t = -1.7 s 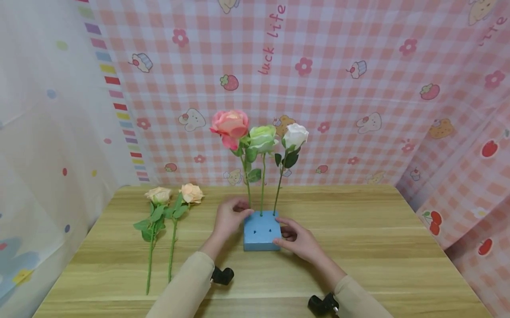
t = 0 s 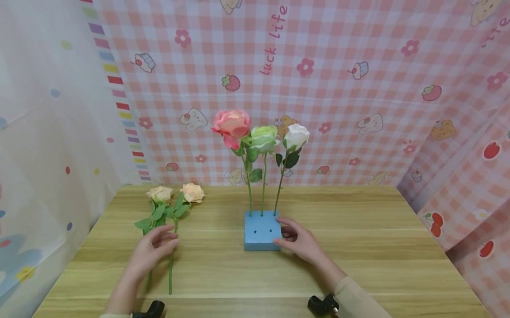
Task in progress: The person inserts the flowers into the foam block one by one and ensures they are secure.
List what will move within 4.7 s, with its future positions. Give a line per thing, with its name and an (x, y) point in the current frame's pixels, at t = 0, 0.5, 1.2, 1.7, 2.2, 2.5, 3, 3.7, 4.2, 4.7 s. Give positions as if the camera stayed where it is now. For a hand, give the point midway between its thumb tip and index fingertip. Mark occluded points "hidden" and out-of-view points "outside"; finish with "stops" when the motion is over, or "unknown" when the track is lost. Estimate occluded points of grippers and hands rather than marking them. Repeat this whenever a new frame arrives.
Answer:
peach rose: (176, 220) (176, 220) (179, 220) (188, 218) (190, 216) (190, 216) (186, 201) (177, 187) (182, 181) (197, 179)
left hand: (179, 230) (176, 241) (181, 247) (184, 247) (184, 246) (184, 245) (183, 236) (187, 229) (196, 224) (210, 220)

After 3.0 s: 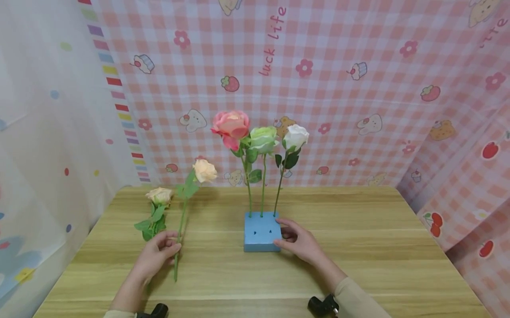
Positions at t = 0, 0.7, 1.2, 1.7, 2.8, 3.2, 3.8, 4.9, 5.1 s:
peach rose: (186, 202) (176, 188) (181, 183) (197, 180) (207, 158) (239, 161) (269, 169) (281, 181) (280, 179)
left hand: (182, 237) (187, 230) (195, 226) (210, 221) (228, 197) (247, 201) (269, 206) (271, 214) (271, 214)

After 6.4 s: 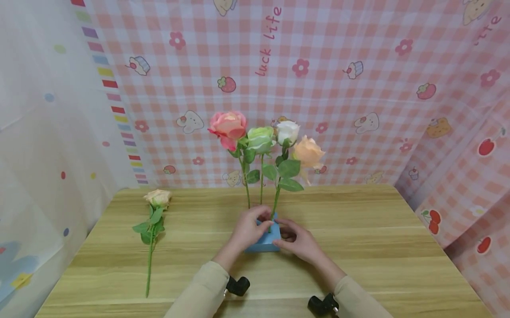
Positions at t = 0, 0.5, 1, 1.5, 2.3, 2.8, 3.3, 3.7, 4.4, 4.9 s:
cream rose: (152, 228) (152, 228) (152, 228) (152, 228) (152, 228) (152, 228) (152, 228) (152, 228) (159, 228) (173, 228)
left hand: (271, 217) (271, 218) (268, 219) (254, 224) (207, 230) (170, 231) (156, 237) (156, 243) (158, 247) (160, 249)

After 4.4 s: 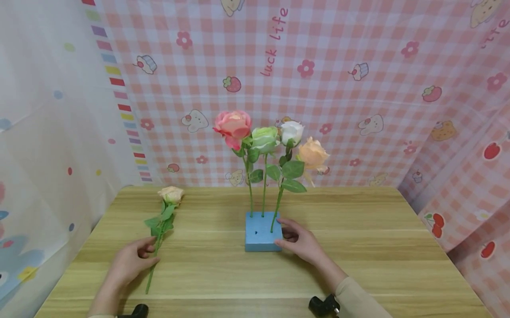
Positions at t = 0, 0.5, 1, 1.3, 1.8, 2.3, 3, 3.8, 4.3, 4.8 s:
cream rose: (163, 225) (176, 225) (179, 226) (179, 225) (178, 225) (184, 223) (189, 214) (187, 198) (198, 192) (208, 187)
left hand: (161, 244) (163, 246) (162, 247) (161, 247) (164, 246) (171, 245) (179, 234) (188, 222) (201, 216) (214, 212)

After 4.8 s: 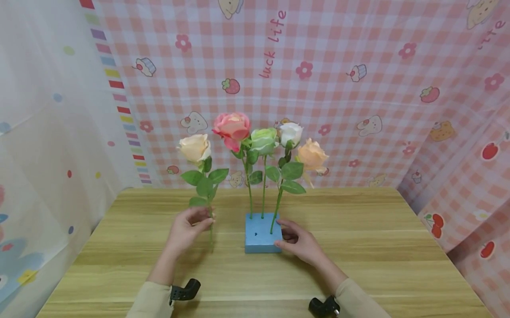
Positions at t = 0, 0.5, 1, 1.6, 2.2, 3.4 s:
cream rose: (207, 188) (220, 179) (226, 182) (251, 186) (259, 186) hidden
left hand: (214, 214) (228, 207) (237, 206) (256, 208) (260, 208) unknown

